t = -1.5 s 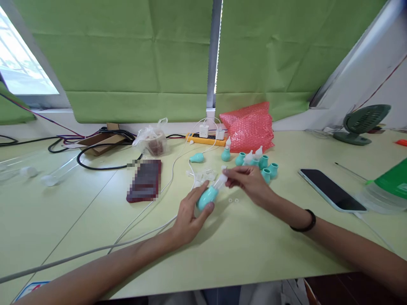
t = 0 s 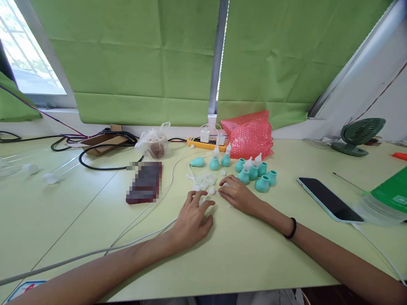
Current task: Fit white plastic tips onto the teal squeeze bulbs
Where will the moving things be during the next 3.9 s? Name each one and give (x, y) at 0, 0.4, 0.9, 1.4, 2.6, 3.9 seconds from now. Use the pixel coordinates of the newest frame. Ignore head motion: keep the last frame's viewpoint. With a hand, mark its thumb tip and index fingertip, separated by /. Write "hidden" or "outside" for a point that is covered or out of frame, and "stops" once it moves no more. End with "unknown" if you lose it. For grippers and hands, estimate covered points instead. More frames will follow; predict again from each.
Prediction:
left hand: (208, 215)/(217, 205) (213, 219)/(216, 220) (208, 214)/(211, 209) (211, 220)/(215, 216) (207, 212)/(213, 205) (210, 211)/(213, 208)
right hand: (222, 192)/(219, 194) (216, 198)/(213, 199) (220, 198)/(217, 199) (206, 191)/(205, 193) (216, 205)/(214, 205) (219, 210)/(214, 208)

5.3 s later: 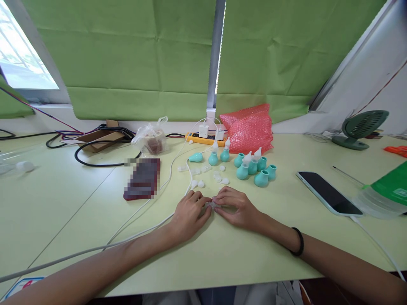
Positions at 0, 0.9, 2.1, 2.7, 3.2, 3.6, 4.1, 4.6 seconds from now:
teal squeeze bulb: (261, 179) (261, 179) (261, 179) (261, 179) (261, 179) (263, 180) (212, 203) (202, 205)
clear plastic connector: (212, 205) (213, 206) (214, 207) (215, 208) (212, 205) (208, 203) (221, 215) (215, 203)
left hand: (210, 206)/(213, 203) (212, 211)/(211, 207) (213, 211)/(217, 207) (213, 212)/(218, 207) (208, 210)/(212, 203) (208, 207)/(211, 199) (218, 217)/(225, 209) (216, 207)/(218, 203)
right hand: (216, 209)/(212, 208) (215, 212)/(212, 203) (217, 215)/(211, 204) (218, 212)/(209, 203) (243, 181)/(245, 184) (264, 177)/(270, 175) (218, 200)/(218, 198) (218, 209)/(215, 200)

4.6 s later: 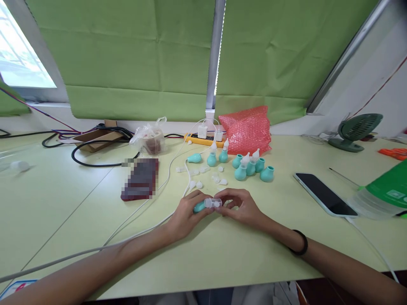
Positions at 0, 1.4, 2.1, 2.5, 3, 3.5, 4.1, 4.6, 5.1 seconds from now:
teal squeeze bulb: (200, 206) (200, 209) (197, 204) (197, 204) (195, 203) (195, 204) (195, 207) (199, 206) (254, 190)
clear plastic connector: (213, 203) (216, 206) (213, 200) (211, 198) (211, 198) (210, 202) (209, 204) (213, 197) (259, 177)
white plastic tip: (223, 190) (223, 190) (224, 191) (224, 193) (221, 195) (220, 201) (217, 203) (221, 193) (262, 171)
left hand: (213, 208)/(216, 204) (212, 213)/(209, 202) (209, 206)/(207, 201) (209, 205)/(209, 194) (210, 204)/(212, 196) (213, 208)/(211, 198) (212, 208)/(211, 202) (213, 210)/(213, 192) (210, 209)/(216, 202)
right hand: (216, 210)/(213, 201) (218, 208)/(216, 208) (224, 187)/(223, 185) (225, 195)/(224, 193) (224, 198)/(222, 192) (224, 203)/(223, 202) (221, 207)/(220, 205) (224, 193)/(220, 190) (260, 161)/(263, 169)

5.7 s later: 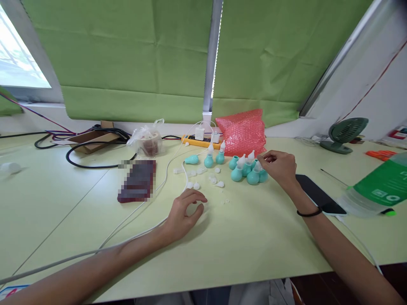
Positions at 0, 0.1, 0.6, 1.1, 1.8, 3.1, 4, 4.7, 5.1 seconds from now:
clear plastic connector: hidden hidden hidden (210, 188) (206, 191) (217, 218) (213, 210) stops
left hand: (201, 204)/(209, 204) (197, 200)/(205, 199) (199, 209)/(204, 188) (200, 207)/(207, 203) (193, 204)/(206, 198) (213, 225)/(214, 212) (211, 217)/(209, 211) stops
right hand: (259, 157)/(262, 159) (260, 154)/(264, 155) (214, 204)/(207, 186) (222, 189)/(215, 187) (214, 198)/(206, 189) (232, 202)/(227, 200) (219, 209)/(215, 207) (219, 210)/(213, 208) (218, 212)/(213, 210)

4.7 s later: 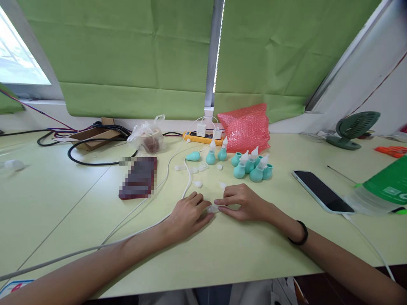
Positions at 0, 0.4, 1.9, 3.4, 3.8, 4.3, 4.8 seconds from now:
teal squeeze bulb: (235, 158) (235, 158) (235, 158) (235, 158) (235, 158) (235, 159) (225, 151)
clear plastic connector: (213, 208) (213, 208) (215, 204) (216, 204) (209, 206) (209, 206) (202, 194)
left hand: (212, 214)/(210, 210) (213, 213)/(210, 209) (210, 208)/(213, 201) (211, 213)/(215, 203) (207, 211)/(210, 207) (205, 210)/(209, 205) (199, 196)/(205, 187)
right hand: (221, 208)/(215, 206) (220, 210)/(215, 208) (215, 212)/(211, 208) (214, 207)/(209, 207) (213, 212)/(208, 202) (230, 154)/(238, 153) (226, 153)/(223, 151)

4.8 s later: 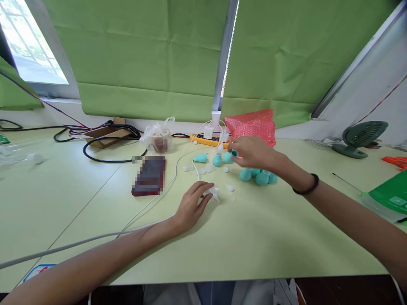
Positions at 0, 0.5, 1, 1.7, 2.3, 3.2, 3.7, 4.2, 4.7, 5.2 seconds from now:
teal squeeze bulb: (235, 153) (215, 209) (216, 210) (208, 206) (209, 212) (212, 213) (212, 205) (209, 204) (208, 207) (208, 210)
clear plastic connector: (212, 193) (216, 194) (219, 197) (222, 205) (221, 211) (225, 212) (223, 204) (222, 200) (220, 201) (218, 203)
white plastic tip: (230, 188) (230, 188) (230, 188) (230, 188) (230, 188) (230, 188) (232, 186) (232, 195) (227, 198) (225, 200)
left hand: (210, 195)/(215, 187) (215, 199)/(218, 192) (225, 215)/(222, 191) (214, 208)/(216, 208) (212, 212)/(213, 210) (222, 212)/(221, 207) (222, 209)/(218, 201) (222, 205)/(218, 202) (220, 207)/(218, 201) (219, 209)/(219, 202)
right hand: (236, 156)/(233, 153) (215, 210)/(220, 199) (220, 202)/(221, 195) (225, 211)/(222, 203) (224, 216)/(218, 211) (230, 191)/(227, 194) (233, 187)/(232, 186) (234, 200)/(231, 192) (230, 202)/(232, 200) (228, 201)/(233, 204)

